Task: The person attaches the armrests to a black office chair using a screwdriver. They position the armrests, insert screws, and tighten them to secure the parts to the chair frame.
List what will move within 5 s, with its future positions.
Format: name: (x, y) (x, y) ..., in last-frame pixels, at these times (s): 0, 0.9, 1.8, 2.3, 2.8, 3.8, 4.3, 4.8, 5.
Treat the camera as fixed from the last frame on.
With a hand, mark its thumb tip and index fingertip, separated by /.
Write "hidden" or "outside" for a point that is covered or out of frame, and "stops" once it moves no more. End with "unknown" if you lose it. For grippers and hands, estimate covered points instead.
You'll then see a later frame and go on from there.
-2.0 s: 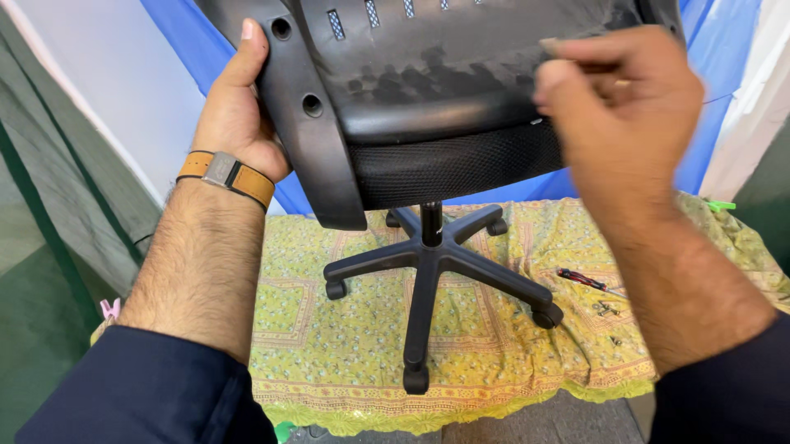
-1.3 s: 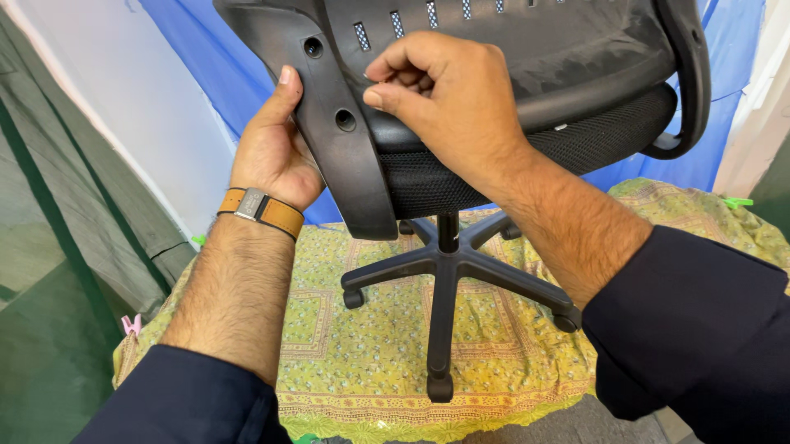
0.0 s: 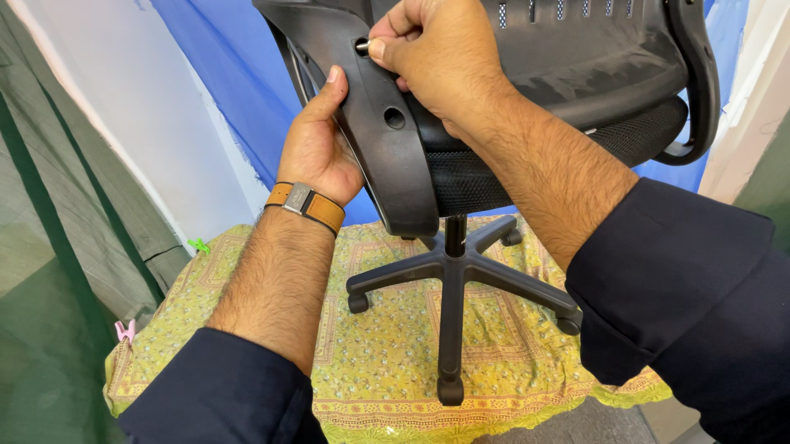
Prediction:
black plastic chair armrest: (373, 102) (381, 107) (383, 102) (386, 100) (384, 99) (392, 105) (357, 120) (238, 203) (223, 222)
left hand: (335, 68)/(367, 69) (347, 71)/(377, 71) (349, 66)/(362, 72) (349, 67)/(366, 76) (355, 66)/(374, 75) (349, 70)/(368, 73) (322, 85)/(341, 78) (191, 164)/(249, 141) (183, 173)/(236, 150)
right hand: (371, 48)/(376, 47) (372, 48)/(384, 47) (380, 40)/(393, 31) (381, 38)/(392, 34) (380, 30)/(404, 35) (525, 177)/(542, 194) (656, 328)/(667, 337) (662, 307)/(662, 305) (627, 304)/(619, 303)

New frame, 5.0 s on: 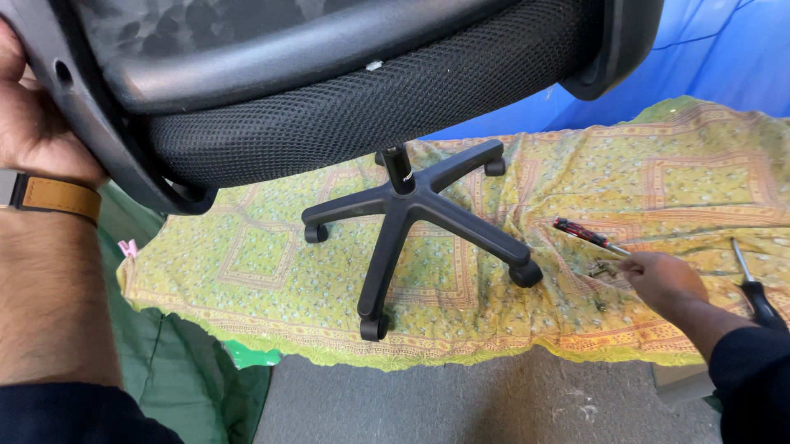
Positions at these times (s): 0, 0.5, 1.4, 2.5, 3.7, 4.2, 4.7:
silver metal screw: hidden hidden (300, 168) outside outside outside outside
black plastic chair armrest: (64, 76) (77, 93) (160, 2) outside outside outside outside
left hand: outside (3, 26)/(68, 3) outside outside outside outside outside
right hand: (630, 272)/(624, 267) (596, 270)/(587, 268) (488, 116)/(505, 108) outside (205, 3)/outside outside outside

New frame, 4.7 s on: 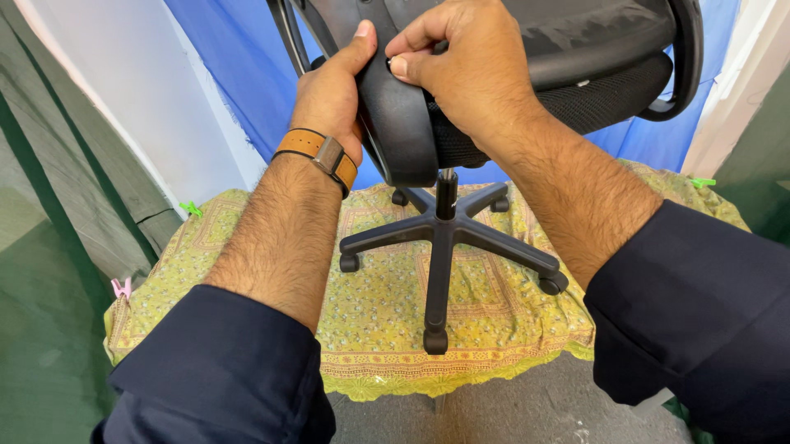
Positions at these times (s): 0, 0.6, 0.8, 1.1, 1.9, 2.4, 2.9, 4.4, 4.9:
silver metal screw: (390, 60) (335, 90) (314, 101) (290, 114) (290, 114) (290, 114) (290, 114) (290, 114) (375, 97)
black-handled screwdriver: (716, 271) (716, 271) (716, 271) (716, 271) (716, 271) (711, 229) (707, 185) (480, 173) (471, 134)
black plastic chair armrest: (383, 74) (386, 68) (380, 68) (373, 68) (291, 109) (196, 144) (206, 161) (383, 88) (389, 81)
left hand: (365, 25)/(373, 45) (375, 28)/(376, 53) (368, 24)/(371, 48) (359, 23)/(372, 43) (260, 49)/(284, 44) (129, 75)/(194, 62) (171, 107)/(201, 94) (356, 48)/(366, 61) (362, 43)/(363, 66)
right hand: (395, 66)/(397, 53) (401, 68)/(429, 47) (394, 67)/(425, 50) (405, 63)/(439, 57) (652, 271)/(660, 266) unknown

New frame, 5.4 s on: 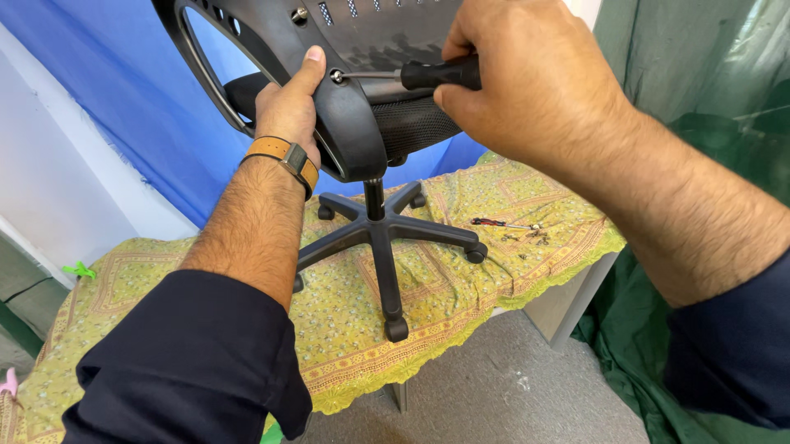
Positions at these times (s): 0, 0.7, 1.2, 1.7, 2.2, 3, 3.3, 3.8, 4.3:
silver metal screw: (337, 76) (342, 72) (345, 68) (346, 71) (345, 68) (346, 66) (350, 66) (350, 74) (346, 77)
black-handled screwdriver: (417, 75) (426, 81) (428, 62) (432, 68) (430, 66) (429, 66) (434, 64) (430, 77) (418, 68)
black plastic chair armrest: (302, 52) (305, 49) (309, 45) (310, 45) (313, 43) (313, 41) (318, 40) (320, 50) (317, 55)
left hand: (315, 47)/(296, 82) (325, 48)/(308, 74) (328, 42)/(313, 71) (330, 45)/(304, 80) (334, 43)/(297, 82) (336, 40)/(303, 77) (339, 42)/(305, 80) (340, 48)/(316, 81) (339, 55)/(317, 86)
right hand: (446, 92)/(462, 57) (450, 87)/(458, 83) (446, 76)/(467, 52) (441, 70)/(464, 96) (459, 86)/(470, 65) (447, 80)/(479, 75) (445, 77)/(481, 87) (435, 73)/(466, 95) (458, 89)/(462, 75)

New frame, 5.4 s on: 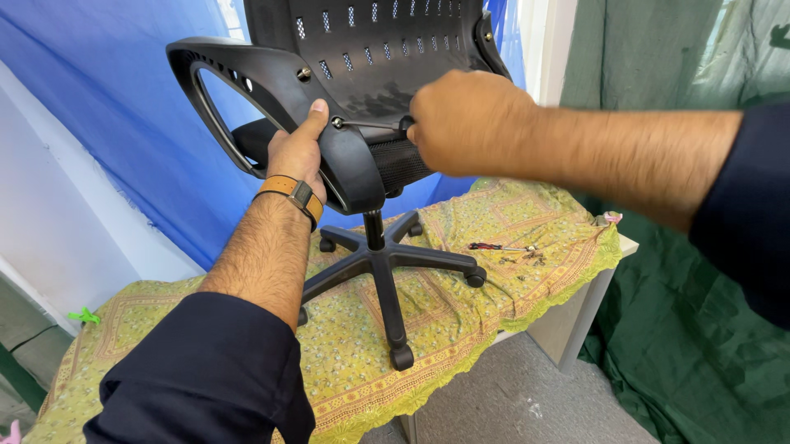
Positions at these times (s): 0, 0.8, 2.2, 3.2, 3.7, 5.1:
black-handled screwdriver: (406, 125) (408, 124) (404, 123) (391, 126) (405, 128) (433, 143)
left hand: (320, 102)/(308, 124) (322, 98)/(302, 127) (318, 95)/(301, 118) (323, 93)/(324, 97) (325, 94)/(325, 103) (326, 95)/(322, 108)
right hand: (425, 137)/(450, 145) (407, 132)/(443, 139) (407, 137)/(444, 134) (395, 133)/(442, 147) (412, 137)/(443, 149) (408, 141)/(418, 154)

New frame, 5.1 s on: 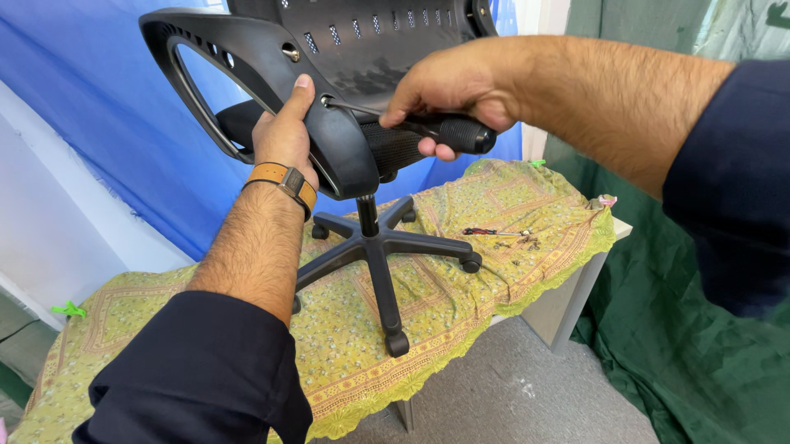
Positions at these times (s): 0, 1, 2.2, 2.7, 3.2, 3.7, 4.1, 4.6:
black-handled screwdriver: (417, 123) (411, 122) (433, 171) (418, 134) (406, 114) (403, 108) (386, 96) (391, 115)
right hand: (392, 123)/(403, 135) (399, 128)/(421, 130) (441, 205)/(449, 174) (434, 154)/(436, 127) (425, 124)/(430, 112) (435, 125)/(420, 95) (401, 84)/(416, 84) (419, 128)/(428, 108)

